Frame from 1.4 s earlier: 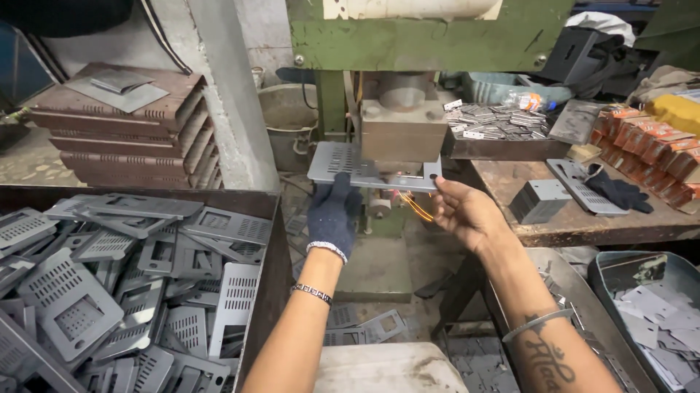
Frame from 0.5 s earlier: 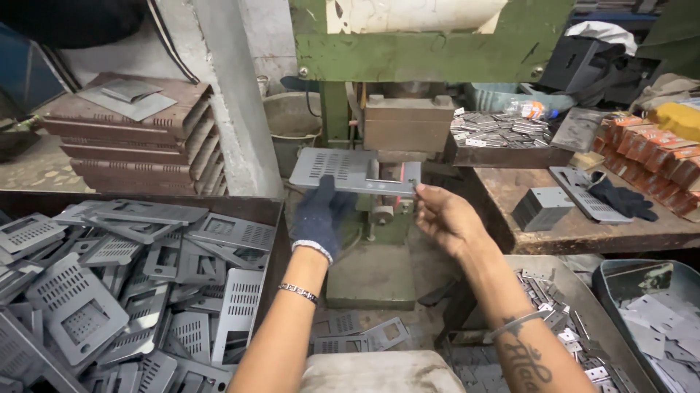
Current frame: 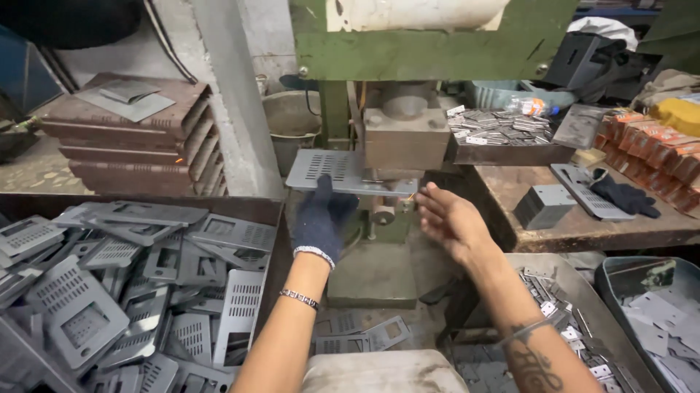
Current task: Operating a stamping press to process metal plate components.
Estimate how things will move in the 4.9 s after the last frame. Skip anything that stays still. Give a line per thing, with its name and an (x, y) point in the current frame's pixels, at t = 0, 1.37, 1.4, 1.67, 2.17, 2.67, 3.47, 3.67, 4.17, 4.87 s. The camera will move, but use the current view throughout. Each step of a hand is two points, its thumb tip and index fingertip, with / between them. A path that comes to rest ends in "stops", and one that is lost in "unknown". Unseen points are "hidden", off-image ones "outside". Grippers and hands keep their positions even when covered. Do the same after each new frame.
grey slotted metal plate: (352, 176) hidden hidden (418, 274) (413, 256) (418, 264) (417, 255) (418, 253) (419, 253) (441, 220)
small square metal cover: (552, 195) (557, 192) (553, 195) (455, 253) (414, 286) (413, 294) (411, 286) (412, 284) (412, 284) (434, 246)
right hand: (432, 188)/(424, 193) (537, 209)/(579, 193) (533, 212)/(575, 194) (447, 277)/(477, 229) (441, 263)/(444, 250) (432, 274)/(434, 266) (432, 266)/(433, 259) (433, 265)/(433, 258) (434, 265)/(435, 257) (458, 223)/(456, 217)

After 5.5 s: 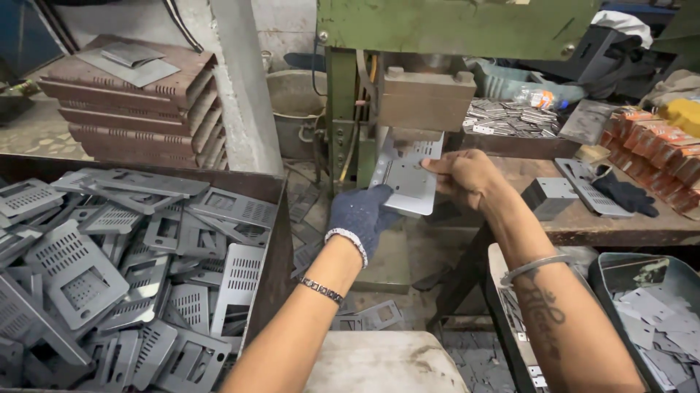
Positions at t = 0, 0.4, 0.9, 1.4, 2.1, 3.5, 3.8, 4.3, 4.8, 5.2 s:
small square metal cover: (411, 180) (412, 181) (410, 179) (412, 179) (413, 177) (414, 171) (413, 169) (417, 165) (418, 173) (418, 172)
left hand: (389, 191)/(394, 191) (390, 184)/(392, 185) (390, 178)/(390, 177) (390, 190)/(389, 180) (392, 188)/(389, 175) (390, 188)/(391, 174) (390, 188)/(391, 170) (393, 178)/(392, 160) (395, 179)/(393, 166) (388, 180)/(388, 172)
right hand: (428, 161)/(430, 167) (428, 161)/(429, 164) (431, 156)/(433, 163) (436, 155)/(433, 160) (437, 147)/(435, 151) (427, 152)/(432, 163) (429, 150)/(428, 156) (437, 145)/(435, 148) (445, 150)/(436, 148) (447, 156)/(448, 154)

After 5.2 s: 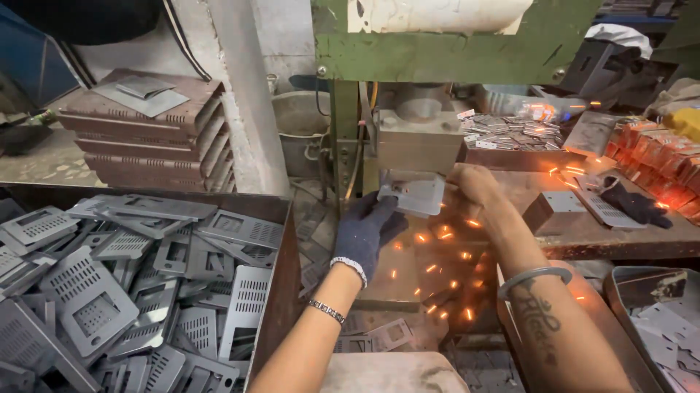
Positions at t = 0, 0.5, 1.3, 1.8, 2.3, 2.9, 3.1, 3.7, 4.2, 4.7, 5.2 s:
grey slotted metal plate: (416, 186) (484, 215) hidden hidden hidden hidden hidden hidden hidden hidden hidden
small square metal cover: (419, 192) (479, 231) hidden hidden hidden hidden hidden hidden hidden hidden hidden
grey slotted metal plate: (245, 311) (245, 311) (238, 302) (151, 256) (291, 248) (387, 254) (388, 252) (386, 250) (386, 248) (373, 233) (371, 219)
small metal hinge: hidden hidden hidden hidden hidden (478, 282) (438, 252) (412, 280) (410, 276) (400, 253) (401, 238)
left hand: (389, 202)/(389, 194) (342, 224)/(348, 222) (241, 301)/(222, 295) (110, 263)/(142, 223) (276, 253)/(295, 241) (384, 281)/(386, 264) (386, 281)/(388, 266) (386, 280)/(390, 261) (385, 277)/(388, 257) (367, 256)/(368, 236) (367, 246)/(368, 225)
right hand: (448, 175)/(448, 174) (519, 218)/(508, 215) outside/(565, 389) outside/(552, 387) outside (479, 280)/(471, 272) (448, 263)/(436, 245) (422, 286)/(425, 276) (420, 282)/(424, 268) (432, 270)/(428, 262) (432, 258)/(424, 247)

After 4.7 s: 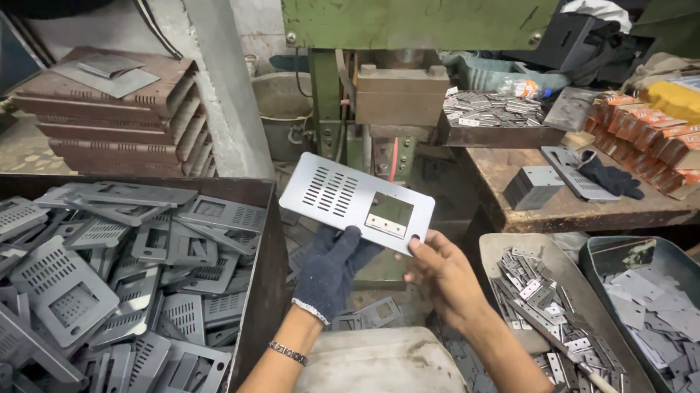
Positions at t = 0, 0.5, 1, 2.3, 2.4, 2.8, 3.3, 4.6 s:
grey slotted metal plate: (357, 204) (354, 191) (359, 161) (372, 150) (373, 149) (377, 152) (364, 148) (360, 143)
small metal hinge: (386, 226) (386, 211) (389, 179) (396, 160) (397, 160) (401, 163) (384, 159) (378, 155)
left hand: (352, 231)/(353, 210) (352, 220)/(353, 199) (357, 186)/(357, 175) (347, 158)/(347, 155) (348, 156)/(347, 152) (350, 154)/(352, 152) (343, 152)/(352, 159) (334, 142)/(340, 150)
right hand: (418, 242)/(414, 234) (418, 230)/(410, 220) (426, 187)/(424, 189) (428, 171)/(434, 176) (429, 171)/(434, 175) (434, 173)/(435, 177) (419, 174)/(417, 176) (409, 172)/(407, 174)

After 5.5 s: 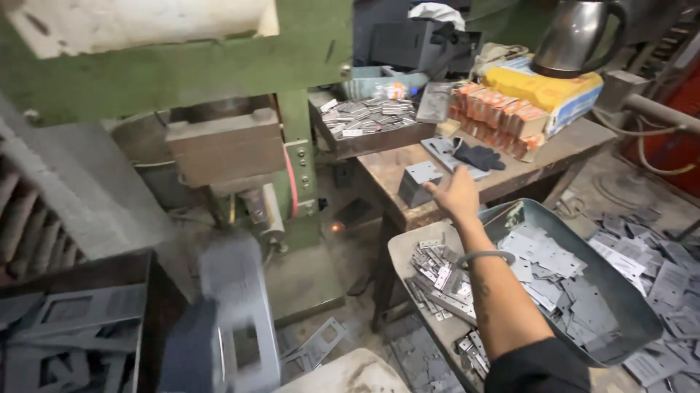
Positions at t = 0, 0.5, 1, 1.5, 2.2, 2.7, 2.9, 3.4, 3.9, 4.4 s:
grey slotted metal plate: (238, 311) (250, 307) (262, 303) (273, 300) (288, 277) (286, 263) (281, 261) (282, 262) (284, 260) (295, 242)
small metal hinge: (226, 351) (234, 342) (240, 332) (247, 324) (260, 297) (258, 285) (252, 284) (254, 285) (258, 280) (268, 258)
small square metal cover: (423, 172) (426, 171) (351, 209) (276, 318) (292, 301) (291, 288) (286, 286) (287, 287) (290, 284) (300, 263)
right hand: (426, 184)/(454, 174) (417, 181)/(445, 170) (358, 233)/(382, 191) (285, 353)/(290, 290) (308, 289)/(309, 278) (305, 275)/(308, 265) (302, 273)/(303, 265) (303, 273)/(302, 265) (309, 268)/(306, 261) (319, 248)/(317, 244)

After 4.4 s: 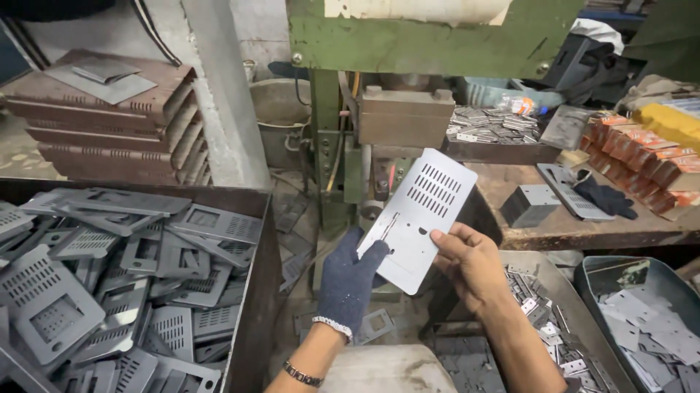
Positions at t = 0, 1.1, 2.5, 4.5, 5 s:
grey slotted metal plate: (417, 221) (393, 188) (397, 173) hidden hidden
small metal hinge: (388, 227) (372, 186) (377, 170) hidden hidden
small square metal cover: (408, 242) (398, 193) (401, 178) hidden hidden
grey slotted metal plate: hidden hidden hidden (152, 291) (275, 260)
left hand: (384, 244)/(379, 237) (372, 208)/(374, 196) (376, 193)/(366, 177) (159, 302)/(134, 309) (216, 292)/(239, 273)
right hand: (437, 233)/(433, 229) (418, 175)/(426, 180) (424, 158)/(424, 159) (515, 280)/(505, 281) (334, 270)/(315, 265)

